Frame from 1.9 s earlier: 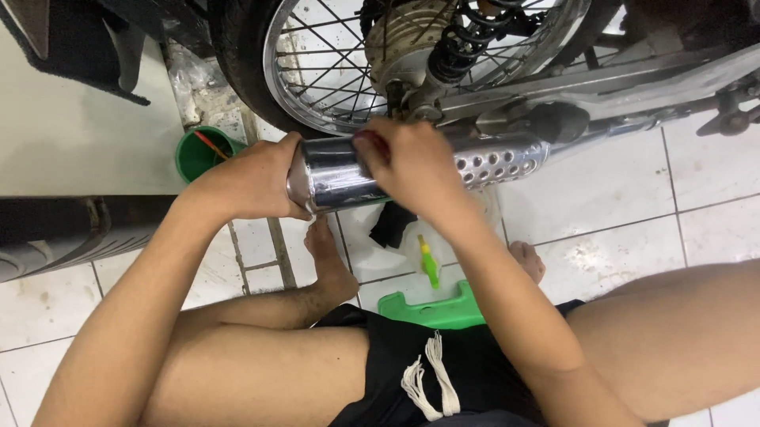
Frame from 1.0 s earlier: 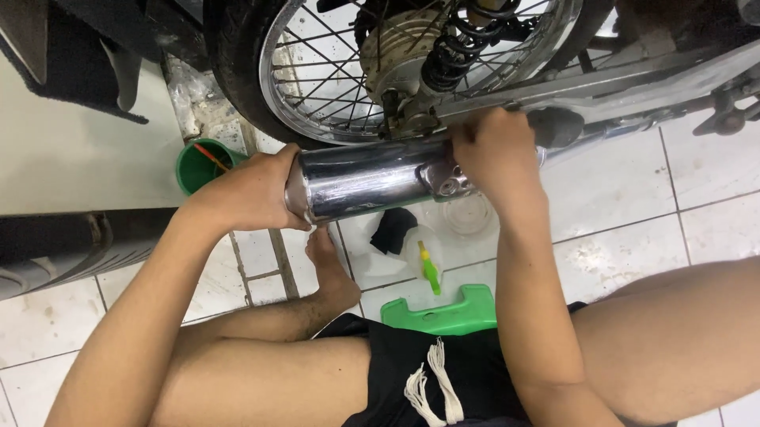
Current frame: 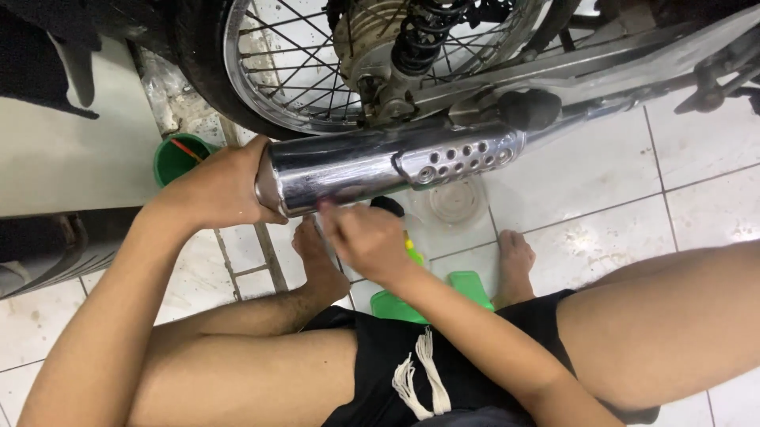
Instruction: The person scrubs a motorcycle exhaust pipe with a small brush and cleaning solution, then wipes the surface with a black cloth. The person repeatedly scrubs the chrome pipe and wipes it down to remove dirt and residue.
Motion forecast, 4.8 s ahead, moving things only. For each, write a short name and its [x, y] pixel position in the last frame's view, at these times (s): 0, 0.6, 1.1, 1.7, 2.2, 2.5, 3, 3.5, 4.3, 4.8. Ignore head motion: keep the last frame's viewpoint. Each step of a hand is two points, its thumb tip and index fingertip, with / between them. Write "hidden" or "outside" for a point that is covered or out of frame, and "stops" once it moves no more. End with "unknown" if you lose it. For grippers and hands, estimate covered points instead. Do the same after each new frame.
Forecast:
small maroon scrub pad: [325, 209] [374, 210] [401, 204] [445, 200] [445, 206] [449, 194] [445, 203] stops
black cloth: [387, 206] [387, 206] [387, 206] [387, 206] [387, 206] [387, 206] [387, 206] [386, 219] [471, 182] [414, 166]
left hand: [296, 226]/[276, 162] [294, 226]/[278, 160] [290, 226]/[278, 164] [280, 224]/[282, 161] [292, 226]/[280, 160] [292, 224]/[280, 155] [293, 229]/[281, 162] [290, 229]/[281, 159] [293, 229]/[283, 154] [285, 227]/[283, 157]
right hand: [327, 218]/[333, 222] [357, 207]/[364, 198] [385, 194]/[388, 183] [438, 193]/[438, 187] [438, 207]/[442, 193] [431, 201]/[436, 184] [393, 217]/[384, 201] [396, 206]/[395, 205] [447, 198]/[460, 175] [401, 191]/[408, 160]

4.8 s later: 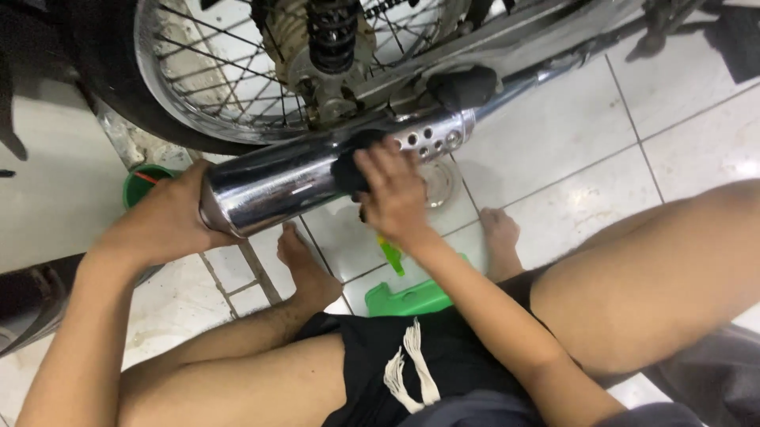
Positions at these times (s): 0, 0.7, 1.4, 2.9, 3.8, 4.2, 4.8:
black cloth: [360, 164] [437, 131] [456, 135] [288, 174] [302, 178] [397, 152] [306, 198]
left hand: [243, 246]/[231, 175] [242, 245]/[233, 179] [243, 247]/[225, 186] [240, 244]/[222, 186] [239, 243]/[222, 172] [248, 247]/[224, 175] [325, 251]/[299, 157]
right hand: [365, 188]/[362, 156] [418, 156]/[416, 125] [420, 149]/[406, 119] [260, 216]/[224, 193] [292, 247]/[258, 236] [490, 170]/[490, 139] [367, 189]/[349, 173]

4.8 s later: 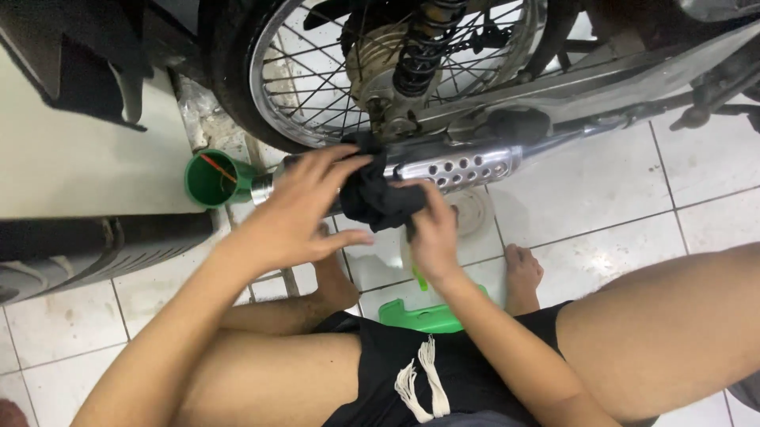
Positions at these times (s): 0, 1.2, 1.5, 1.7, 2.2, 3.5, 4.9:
black cloth: [378, 190] [454, 206] [449, 196] [452, 220] [421, 213] [401, 216] [422, 182]
left hand: [373, 243]/[368, 160] [354, 233]/[357, 231] [359, 232]/[373, 240] [385, 225]/[414, 243] [389, 280]/[403, 213] [340, 217]/[352, 186] [296, 188]/[308, 186]
right hand: [413, 200]/[400, 183] [525, 151]/[525, 138] [512, 168]/[529, 113] [519, 163]/[533, 103] [467, 206]/[489, 105] [510, 166]/[511, 207] [526, 198]/[543, 198]

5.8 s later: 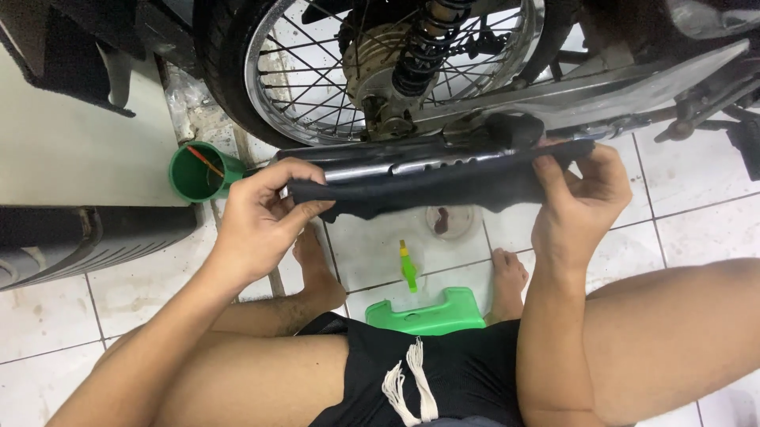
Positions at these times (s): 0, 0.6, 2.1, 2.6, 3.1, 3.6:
black cloth: [437, 187] [424, 198] [413, 204] [403, 207] [411, 231] [412, 227]
left hand: [329, 202]/[325, 187] [323, 197]/[307, 188] [289, 174]/[292, 197] [366, 237]/[394, 171] [385, 215]/[384, 159] [388, 219]/[389, 206]
right hand: [537, 155]/[566, 155] [544, 156]/[574, 145] [542, 195]/[541, 197] [388, 276]/[402, 184] [457, 212]/[444, 194] [426, 215]/[430, 174]

